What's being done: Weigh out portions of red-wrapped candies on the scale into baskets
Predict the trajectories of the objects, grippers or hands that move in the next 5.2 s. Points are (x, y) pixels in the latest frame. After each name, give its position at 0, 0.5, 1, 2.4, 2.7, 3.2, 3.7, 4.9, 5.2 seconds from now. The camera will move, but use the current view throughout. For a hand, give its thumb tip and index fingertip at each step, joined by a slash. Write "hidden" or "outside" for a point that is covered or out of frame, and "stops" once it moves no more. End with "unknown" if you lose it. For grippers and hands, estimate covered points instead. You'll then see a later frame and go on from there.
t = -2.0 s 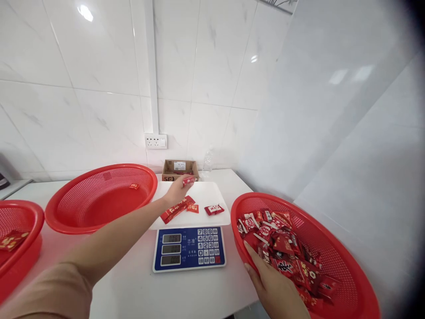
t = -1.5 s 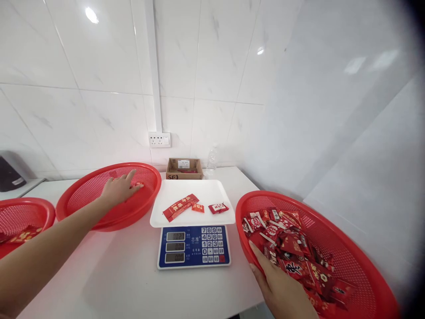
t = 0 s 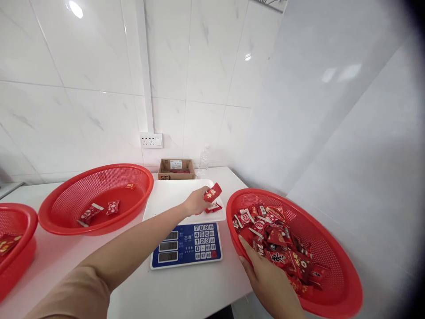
red basket full of candies: (294, 252) (294, 251) (292, 247) (276, 240) stops
long red packet with gold lettering: (212, 193) (215, 200) (155, 171) (120, 202) stops
red candy packet with white label: (213, 208) (182, 196) (153, 185) (127, 207) stops
red candy packet with white round logo: hidden hidden hidden hidden hidden hidden (243, 208) (180, 192) (180, 192)
red candy packet with white round logo: hidden hidden hidden hidden hidden hidden (253, 219) (185, 207) (185, 207)
red candy packet with white label: hidden hidden hidden hidden hidden hidden hidden (213, 199) (200, 207)
small orange-red candy: hidden hidden hidden hidden hidden hidden hidden (209, 192) (196, 198)
left hand: (210, 205)/(211, 196) (215, 207)/(213, 200) (155, 182)/(154, 172) (186, 271)/(188, 265) (185, 269)/(188, 264) (185, 267)/(188, 263) (184, 267)/(187, 263) (184, 265)/(188, 265) (183, 263)/(188, 262)
right hand: (246, 256)/(239, 237) (246, 256)/(239, 238) (245, 256)/(239, 240) (265, 215)/(265, 211) (258, 219)/(257, 215) (244, 211)/(245, 207) (251, 209)/(251, 206) (215, 193)/(213, 191) (200, 199)/(196, 193)

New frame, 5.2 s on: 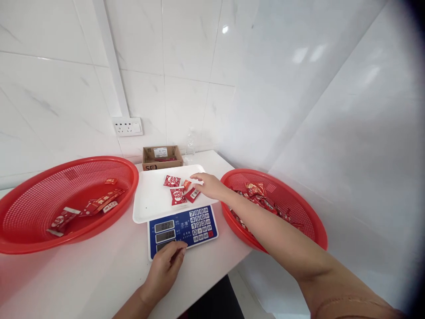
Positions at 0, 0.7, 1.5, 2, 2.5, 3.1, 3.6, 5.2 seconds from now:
red candy packet with white round logo: (178, 196) (195, 177) hidden hidden hidden hidden hidden hidden
flat red packet with white panel: hidden hidden hidden hidden hidden (184, 192) (178, 203) (178, 203)
right hand: (192, 186)/(187, 180) (200, 180)/(196, 178) (236, 197)/(236, 193) (228, 197)/(228, 192) (230, 196)/(231, 192) (190, 191)/(187, 185) (172, 192)/(172, 177) (246, 211)/(241, 207)

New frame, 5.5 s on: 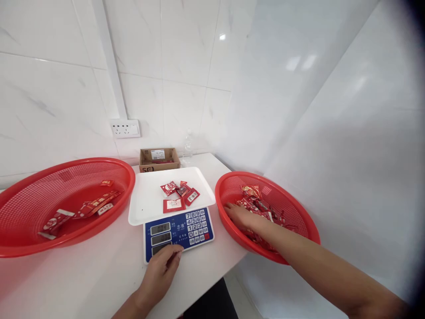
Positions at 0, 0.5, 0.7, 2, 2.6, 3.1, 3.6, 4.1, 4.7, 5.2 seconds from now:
dark red oblong candy packet: hidden (228, 185) (192, 190) (166, 199) (176, 193) (172, 195) (167, 196) (161, 198) stops
left hand: (180, 253)/(184, 251) (179, 255)/(185, 254) (179, 255)/(185, 254) (160, 205)/(160, 197) (180, 192)/(181, 190) (188, 199)/(187, 185) (195, 199)/(195, 187) (193, 186)/(189, 177) (143, 254)/(148, 246) (157, 267)/(163, 263)
right hand: (228, 221)/(222, 214) (232, 184)/(228, 184) (201, 184)/(198, 182) (237, 236)/(232, 220) stops

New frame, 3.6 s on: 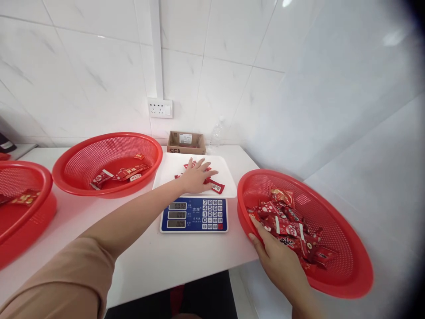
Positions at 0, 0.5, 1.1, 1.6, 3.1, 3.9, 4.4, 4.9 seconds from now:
red basket full of candies: (303, 231) (304, 232) (302, 231) (295, 228) (299, 230) (303, 230) stops
red candy packet with white label: (216, 187) (211, 180) stops
left hand: (215, 186)/(217, 175) (215, 173)/(213, 163) (160, 221)/(165, 216) (170, 236)/(175, 235) (152, 219)/(157, 213) (117, 192)/(113, 185) (115, 188)/(114, 186) (165, 181)/(166, 176)

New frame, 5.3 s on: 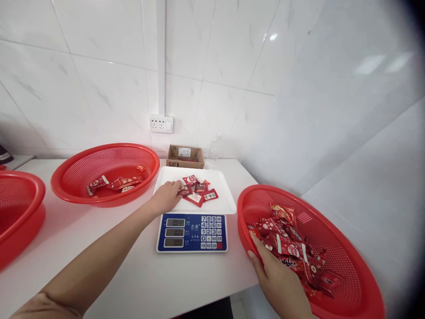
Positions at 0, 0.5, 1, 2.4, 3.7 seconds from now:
flat red packet with white panel: (195, 198) (195, 198) (197, 201) (178, 198) (178, 198)
dark red oblong candy packet: (185, 190) (192, 183) hidden hidden (172, 188)
left hand: (179, 194)/(180, 192) (188, 187)/(191, 186) (199, 210)/(201, 197) (201, 192)/(200, 175) (172, 192)/(173, 178)

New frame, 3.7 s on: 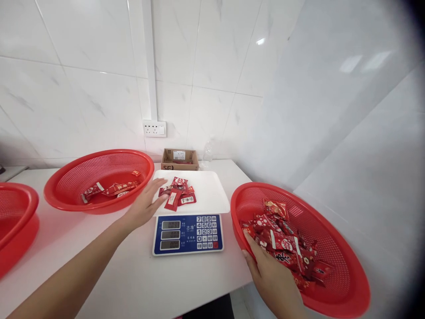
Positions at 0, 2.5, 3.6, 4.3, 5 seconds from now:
red basket full of candies: (299, 249) (291, 239) (298, 241) stops
small orange-red candy: (200, 184) (200, 184) (200, 184) (200, 184) (184, 177)
dark red oblong candy packet: (167, 191) (167, 191) (186, 183) (155, 190) (116, 198)
left hand: (166, 195)/(167, 181) (39, 181)/(42, 172) (194, 198)/(193, 191) (151, 174)/(147, 172) (195, 194)/(191, 189)

